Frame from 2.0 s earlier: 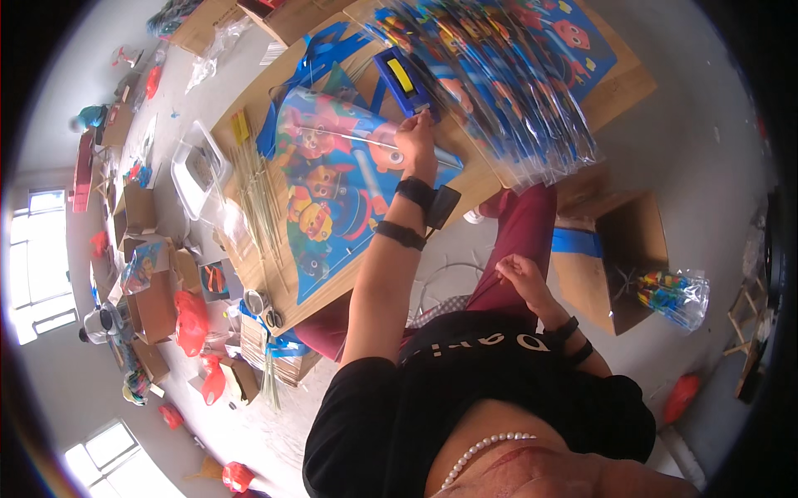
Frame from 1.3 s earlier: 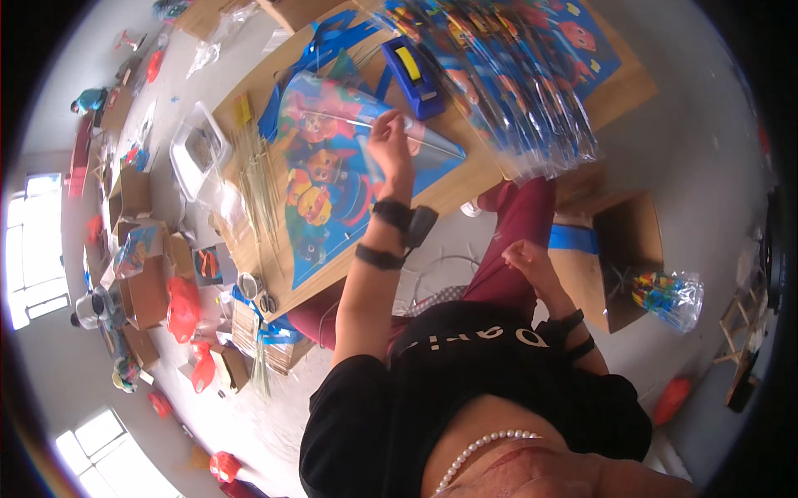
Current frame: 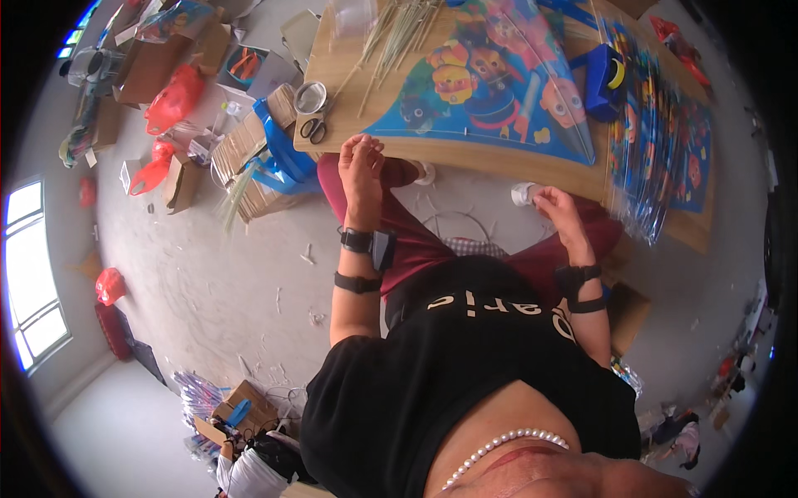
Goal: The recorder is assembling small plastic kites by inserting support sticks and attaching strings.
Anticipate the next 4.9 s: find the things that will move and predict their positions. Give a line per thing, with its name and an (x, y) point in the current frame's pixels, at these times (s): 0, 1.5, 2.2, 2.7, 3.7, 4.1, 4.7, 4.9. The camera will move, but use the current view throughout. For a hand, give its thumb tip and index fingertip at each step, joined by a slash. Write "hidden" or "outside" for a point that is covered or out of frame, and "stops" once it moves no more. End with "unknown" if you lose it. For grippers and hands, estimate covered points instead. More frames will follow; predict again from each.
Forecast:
right hand: (537, 198)/(535, 196) (539, 150)/(547, 142) stops

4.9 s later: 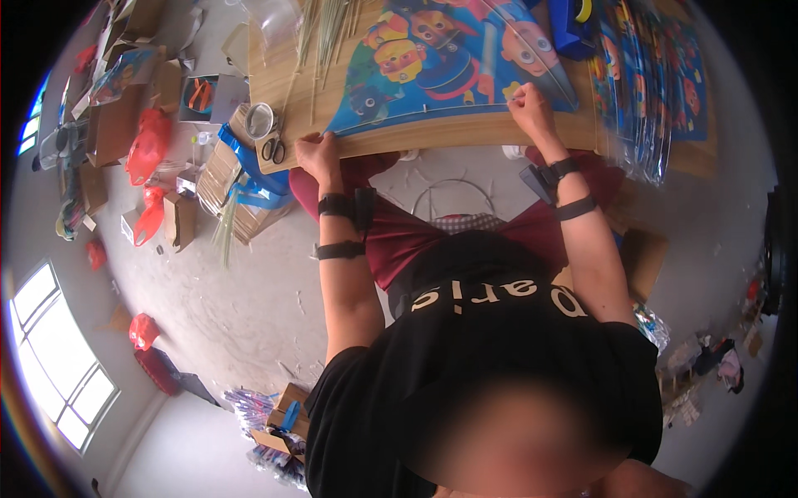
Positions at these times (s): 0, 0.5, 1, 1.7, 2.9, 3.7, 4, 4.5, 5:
left hand: (328, 133)/(316, 137) (329, 133)/(316, 135) (319, 137)/(309, 137) (359, 154)/(340, 127) (382, 157)/(373, 126) (415, 146)/(422, 117) (383, 153)/(389, 127) (340, 155)/(351, 135) (345, 156)/(339, 133)
right hand: (510, 100)/(517, 94) (511, 99)/(516, 94) (510, 98)/(516, 94) (511, 98)/(515, 95) (494, 97)/(490, 94) (448, 130)/(431, 112) (474, 126)/(459, 111) (548, 124)/(538, 108) (510, 121)/(508, 98)

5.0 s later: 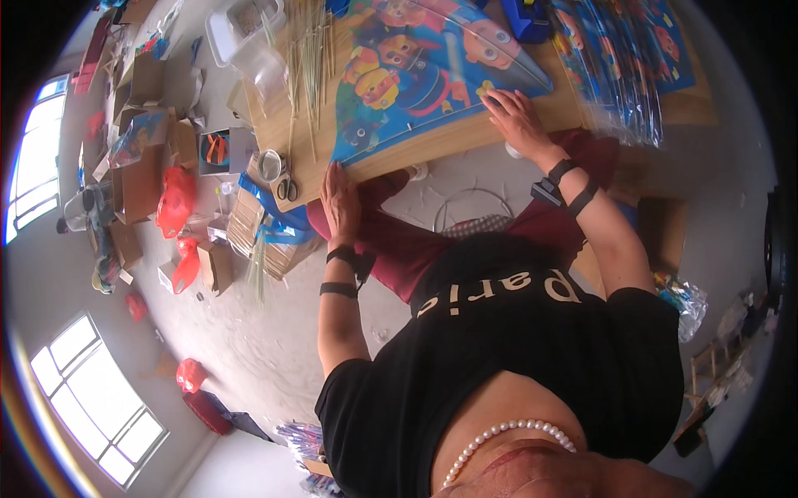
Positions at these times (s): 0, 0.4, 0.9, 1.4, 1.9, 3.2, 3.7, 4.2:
left hand: (350, 185)/(340, 165) (349, 182)/(338, 164) (373, 143)/(349, 125) (374, 146)/(353, 129) stops
right hand: (493, 119)/(484, 99) (496, 115)/(489, 98) (540, 16)/(544, 19) (533, 15)/(531, 20) (542, 8)/(541, 12) (543, 19)/(552, 27) (545, 23)/(551, 26) (547, 36)/(557, 19)

